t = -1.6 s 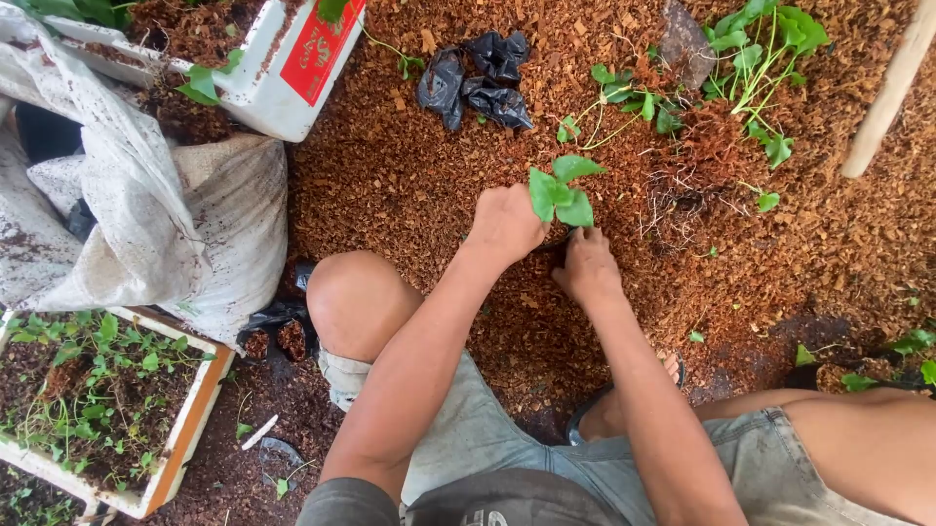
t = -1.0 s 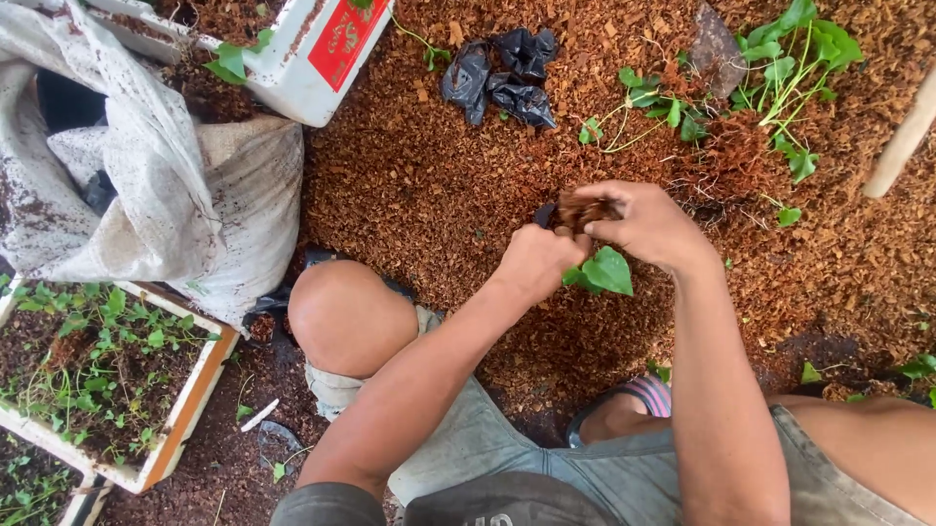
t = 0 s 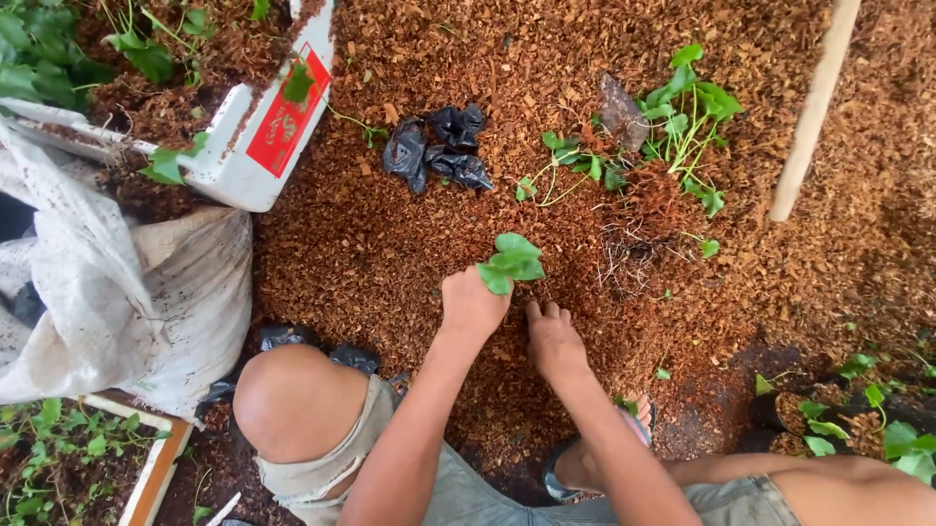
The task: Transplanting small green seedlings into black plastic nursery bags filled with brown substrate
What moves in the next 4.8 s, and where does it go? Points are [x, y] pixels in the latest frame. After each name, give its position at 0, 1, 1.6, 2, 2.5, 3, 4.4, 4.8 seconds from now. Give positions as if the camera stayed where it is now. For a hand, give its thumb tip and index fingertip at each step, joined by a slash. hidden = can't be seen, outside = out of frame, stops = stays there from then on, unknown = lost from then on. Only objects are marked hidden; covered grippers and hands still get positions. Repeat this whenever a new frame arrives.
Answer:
green seedling in black nursery bag: [510, 275] [494, 266] [519, 277] [520, 274] [509, 262] [509, 258] [493, 270] [489, 290]
left hand: [496, 282]/[489, 295] [497, 270]/[487, 281] [489, 287]/[499, 269] [497, 272]/[495, 259] [488, 269]/[487, 279] [486, 260]/[482, 240] [473, 255]/[480, 254] [484, 261]/[468, 277]
right hand: [538, 342]/[537, 306] [515, 295]/[513, 281] [536, 281]/[533, 253] [532, 278]/[539, 266] [523, 276]/[519, 260] [547, 257]/[536, 247] [550, 268]/[531, 254] [555, 252]/[535, 240]

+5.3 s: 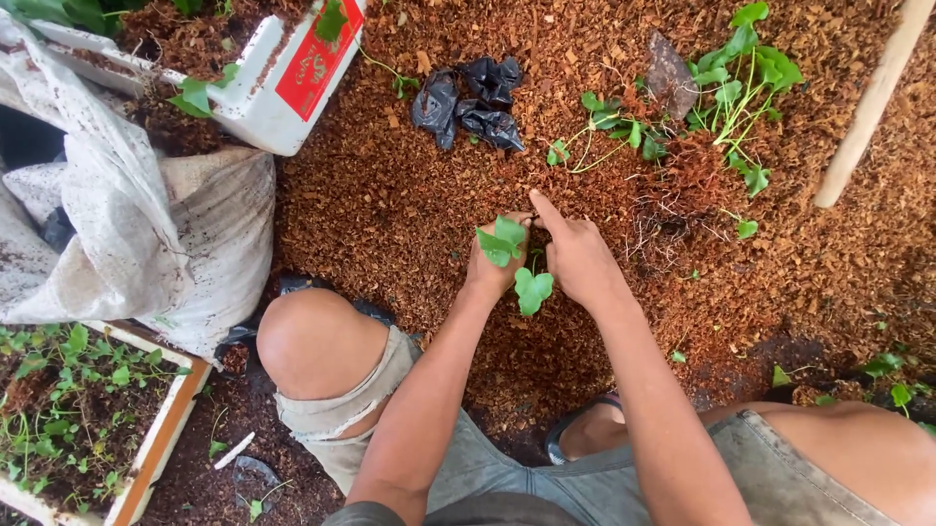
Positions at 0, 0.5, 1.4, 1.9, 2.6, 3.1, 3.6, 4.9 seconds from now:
green seedling in black nursery bag: [526, 253] [521, 253] [527, 252] [527, 271] [529, 257] [543, 266] [539, 249] [541, 243]
left hand: [524, 219]/[525, 231] [519, 223]/[525, 225] [521, 229]/[525, 221] [530, 235]/[535, 237] [516, 228]/[521, 221] [515, 263]/[527, 227] [542, 252]/[536, 244] [534, 236]/[534, 242]
right hand: [563, 245]/[538, 193] [547, 230]/[528, 190] [556, 215]/[538, 199] [531, 209]/[536, 198] [564, 211]/[559, 214] [588, 279]/[588, 254] [553, 293]/[563, 270] [557, 249]/[554, 225]

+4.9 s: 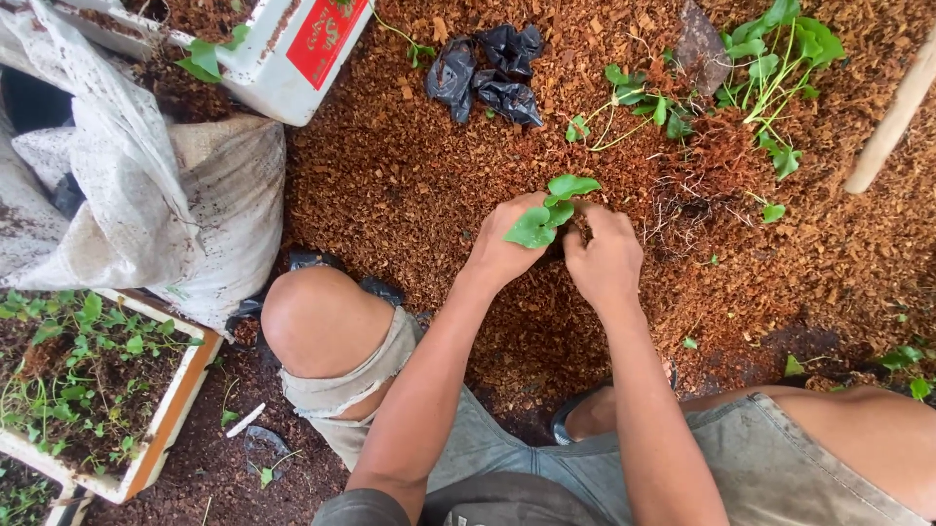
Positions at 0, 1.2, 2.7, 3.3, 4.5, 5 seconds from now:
green seedling in black nursery bag: [557, 224] [549, 224] [557, 254] [555, 240] [544, 237] [540, 235]
left hand: [551, 216]/[551, 222] [552, 223]/[546, 202] [556, 247]/[546, 252] [546, 232]/[539, 230] [537, 236]/[540, 203] [547, 240]/[542, 208]
right hand: [573, 230]/[572, 205] [565, 254]/[579, 228] [578, 245]/[559, 218] [562, 239]/[560, 222] [567, 242]/[567, 226] [570, 241]/[568, 227]

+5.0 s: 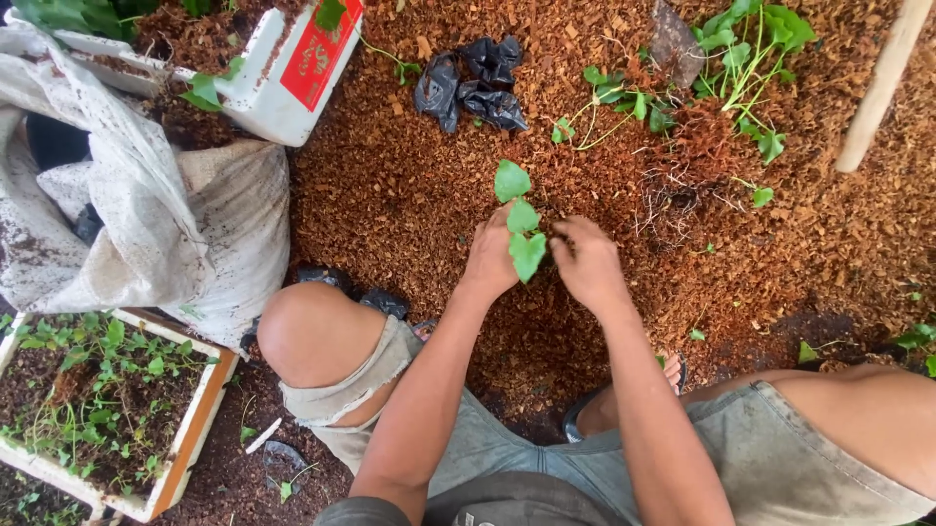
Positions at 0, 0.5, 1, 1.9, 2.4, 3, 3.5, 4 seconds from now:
green seedling in black nursery bag: [532, 238] [536, 232] [536, 232] [542, 231] [554, 227] [530, 235] [534, 248] [539, 236]
left hand: [539, 242]/[533, 212] [537, 235]/[534, 217] [539, 224]/[524, 227] [533, 243]/[518, 206] [552, 240]/[547, 221] [531, 251]/[525, 238] [542, 254]/[526, 230] [539, 251]/[534, 217]
right hand: [559, 242]/[558, 228] [578, 287]/[576, 273] [567, 235]/[564, 219] [576, 235]/[568, 210] [560, 258]/[563, 242] [563, 263]/[563, 254] [561, 238]/[549, 220] [553, 247]/[549, 229]

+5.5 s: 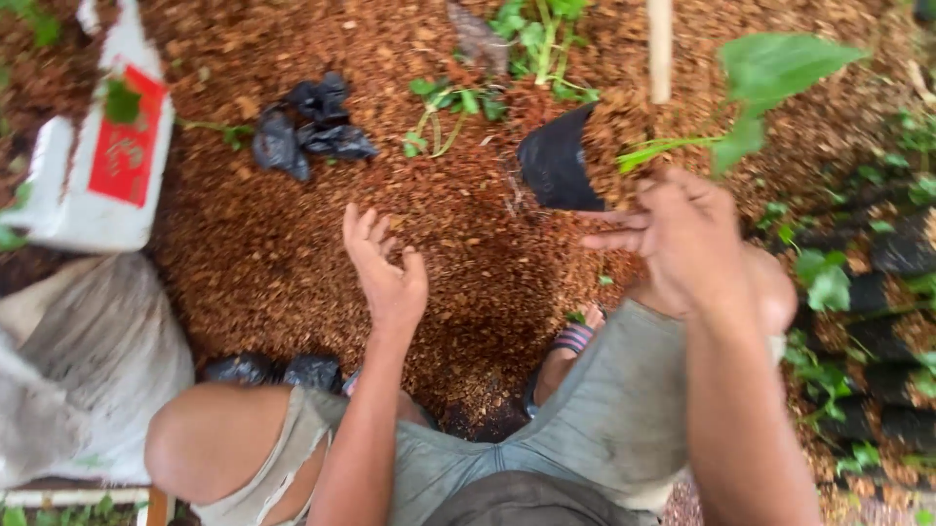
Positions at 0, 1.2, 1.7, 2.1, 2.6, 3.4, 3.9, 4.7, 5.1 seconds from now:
green seedling in black nursery bag: [592, 155] [719, 328] [723, 297] [725, 287] [726, 294] [684, 287] stops
black plastic nursery bag: [344, 142] [344, 142] [344, 142] [344, 142] [344, 142] [344, 142] [344, 142] [336, 159] [404, 164]
left hand: [409, 254]/[369, 210] [430, 284]/[437, 251] [426, 287]/[434, 260] [430, 288]/[440, 264] [431, 289]/[440, 267] [443, 283]/[452, 264] [425, 282]/[425, 259] [378, 225]/[371, 202] [401, 180]/[387, 161]
right hand: [648, 189]/[645, 197] [689, 344]/[681, 345] [693, 310]/[686, 317] [696, 304]/[688, 309] [701, 313]/[694, 318] [660, 271]/[666, 263] [565, 80]/[558, 75] [369, 166]/[362, 161] [429, 200]/[425, 185]

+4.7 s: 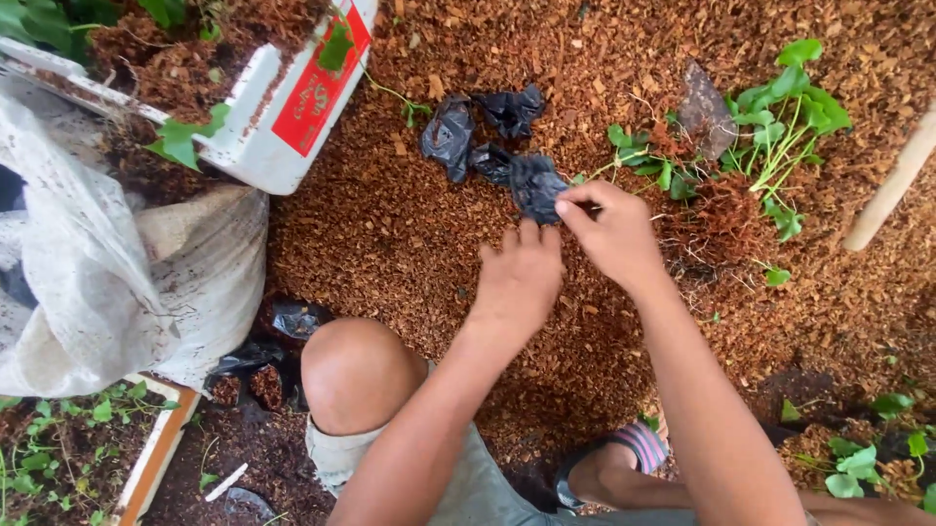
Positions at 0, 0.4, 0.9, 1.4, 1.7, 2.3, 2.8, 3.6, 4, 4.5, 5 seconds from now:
black plastic nursery bag: [537, 188] [619, 234] [614, 242] [613, 260] [601, 277] [591, 274] [589, 265] [526, 241] [544, 251] [563, 276] [585, 322]
left hand: [548, 269]/[547, 241] [621, 257]/[600, 221] [609, 257]/[592, 227] [598, 267]/[584, 230] [571, 267]/[578, 256] [579, 261]/[571, 265] [578, 283]/[584, 273] [499, 259]/[503, 225] [520, 273]/[529, 218] [542, 287]/[556, 237] [569, 322]/[571, 297]
right hand: [566, 208]/[560, 200] [623, 275]/[628, 260] [627, 286]/[632, 264] [655, 263]/[641, 272] [631, 286]/[627, 280] [612, 294]/[595, 286] [596, 307]/[593, 289] [561, 321]/[553, 292] [541, 320]/[527, 286] [605, 305]/[605, 280] [626, 267]/[627, 258]

